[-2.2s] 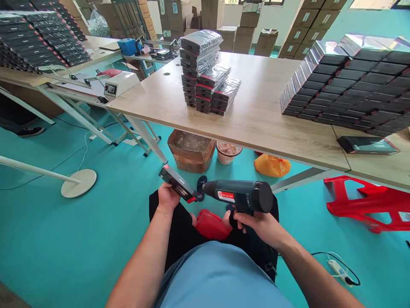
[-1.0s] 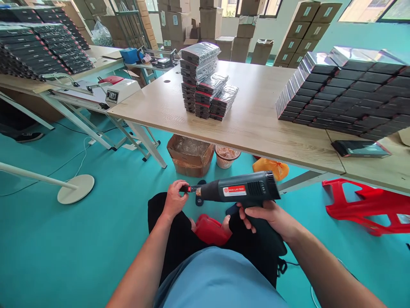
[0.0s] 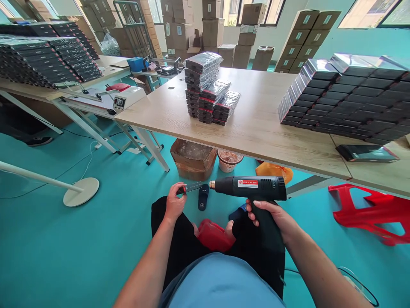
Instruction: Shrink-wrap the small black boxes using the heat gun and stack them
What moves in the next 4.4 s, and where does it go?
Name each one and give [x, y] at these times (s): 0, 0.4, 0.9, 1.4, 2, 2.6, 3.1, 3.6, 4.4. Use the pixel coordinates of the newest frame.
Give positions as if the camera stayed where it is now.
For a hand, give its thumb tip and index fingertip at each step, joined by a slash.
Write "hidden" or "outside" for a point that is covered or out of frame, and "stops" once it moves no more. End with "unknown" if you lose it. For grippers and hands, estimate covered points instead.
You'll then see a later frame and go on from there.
black heat gun: [252, 187] [252, 187] [229, 185] [240, 188] [234, 189] [235, 186] [224, 218] [246, 194] [233, 189]
small black shrink-wrapped box: [192, 187] [194, 189] [185, 191] [187, 190] [186, 191] [184, 195] [182, 200] [187, 207] [183, 189]
left hand: [183, 194]/[186, 186] [185, 194]/[188, 187] [184, 195]/[188, 187] [182, 196]/[185, 188] [182, 197]/[185, 189] [180, 196]/[183, 189] [174, 192]/[180, 189] [181, 191]/[193, 191] [191, 193]/[190, 185]
right hand: [253, 202]/[249, 203] [250, 202]/[245, 203] [229, 209]/[231, 211] [237, 206]/[236, 206] [234, 207]/[233, 209] [235, 205]/[232, 205] [232, 244]/[234, 244] [243, 207]/[240, 208] [236, 211]/[234, 211]

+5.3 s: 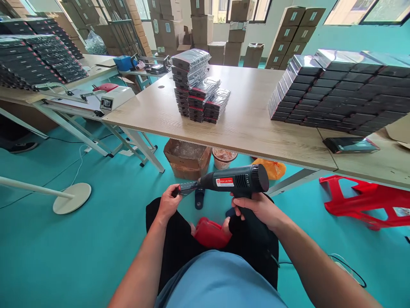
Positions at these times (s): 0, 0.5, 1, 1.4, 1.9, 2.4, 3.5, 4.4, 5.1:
black heat gun: [236, 181] [238, 176] [236, 174] [214, 184] [231, 177] [233, 171] [231, 203] [221, 191] [207, 180]
small black shrink-wrapped box: [187, 187] [184, 190] [184, 188] [175, 190] [183, 187] [179, 191] [178, 207] [179, 205] [184, 209]
left hand: [184, 194]/[183, 188] [183, 192]/[182, 188] [180, 193]/[181, 187] [180, 193]/[183, 185] [177, 193]/[181, 185] [176, 191]/[177, 185] [166, 188]/[181, 191] [168, 191]/[178, 189] [177, 192]/[188, 189]
right hand: [234, 201]/[234, 203] [233, 197]/[232, 196] [235, 192]/[233, 191] [220, 205]/[219, 202] [227, 194]/[227, 194] [227, 188]/[227, 188] [235, 227]/[233, 227] [218, 210]/[220, 210] [209, 202]/[210, 202]

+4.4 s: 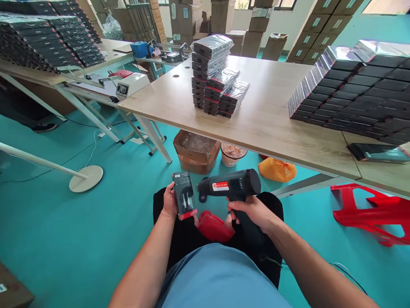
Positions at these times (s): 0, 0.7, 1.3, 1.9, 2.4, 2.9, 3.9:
black heat gun: [231, 186] [217, 173] [220, 204] [233, 191] [216, 194] [240, 195] [223, 201]
small black shrink-wrapped box: [184, 195] [189, 200] [185, 194] [177, 187] [178, 186] [180, 186] [187, 200]
left hand: [176, 181]/[185, 179] [183, 182]/[195, 180] [177, 181]/[189, 178] [162, 181]/[172, 177] unknown
right hand: [227, 204]/[227, 205] [218, 196]/[218, 196] [229, 222]/[230, 222] [226, 211]/[226, 213] [220, 215]/[220, 218] [239, 216]/[236, 215] [231, 219]/[232, 221]

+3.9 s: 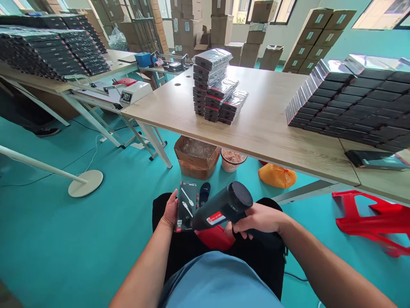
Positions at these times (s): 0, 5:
black heat gun: [223, 207] [253, 194]
small black shrink-wrapped box: [187, 206] [284, 135]
right hand: [231, 226]/[232, 227] [252, 213]/[250, 212]

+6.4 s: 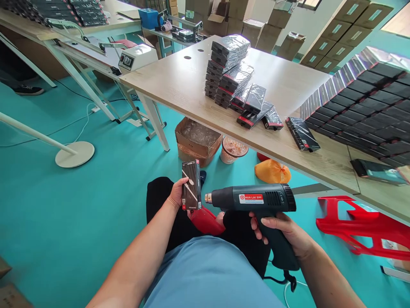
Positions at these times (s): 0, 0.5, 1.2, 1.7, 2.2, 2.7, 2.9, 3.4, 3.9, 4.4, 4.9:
black heat gun: [255, 199] [256, 202] [233, 174] [234, 187] [233, 199] [253, 193] [255, 184] [248, 187] [254, 195] [261, 184] [247, 180]
small black shrink-wrapped box: [191, 185] [196, 177] [196, 187] [195, 190] [191, 189] [198, 183] [199, 188] [196, 182] [195, 177] [204, 187] [203, 194]
left hand: [188, 177]/[196, 181] [199, 169]/[198, 173] [195, 169]/[204, 176] [192, 172]/[203, 181] [190, 174]/[195, 179] [191, 171]/[204, 175] [193, 174]/[204, 180] [188, 172]/[199, 174] [187, 167]/[202, 166] [197, 175]/[205, 181] [201, 176]/[208, 181]
right hand: [261, 219]/[251, 216] [259, 222]/[251, 218] [228, 193]/[228, 191] [231, 204]/[232, 207] [236, 217]/[237, 218] [251, 206]/[244, 205] [251, 197]/[245, 196] [244, 206]/[239, 205] [255, 212]/[246, 209] [258, 195]/[254, 193] [248, 193]/[241, 192]

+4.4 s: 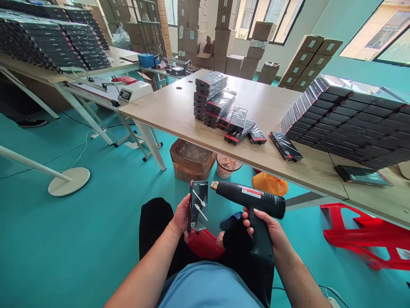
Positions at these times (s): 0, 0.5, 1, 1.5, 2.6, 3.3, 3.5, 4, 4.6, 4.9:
black heat gun: [252, 198] [237, 195] [244, 187] [232, 186] [234, 174] [225, 220] [225, 225] [232, 199] [220, 201] [231, 199]
small black shrink-wrapped box: [199, 206] [199, 213] [198, 207] hidden [192, 202] [187, 196] [183, 194] [178, 192] [172, 194] [179, 192]
right hand: [250, 210]/[247, 208] [238, 209]/[233, 208] [234, 203]/[233, 203] [227, 214]/[229, 217] [228, 195]/[231, 197] [232, 243]/[236, 246] [229, 251]/[230, 256] [224, 219]/[225, 223] [220, 222]/[221, 227] [229, 218]/[226, 216]

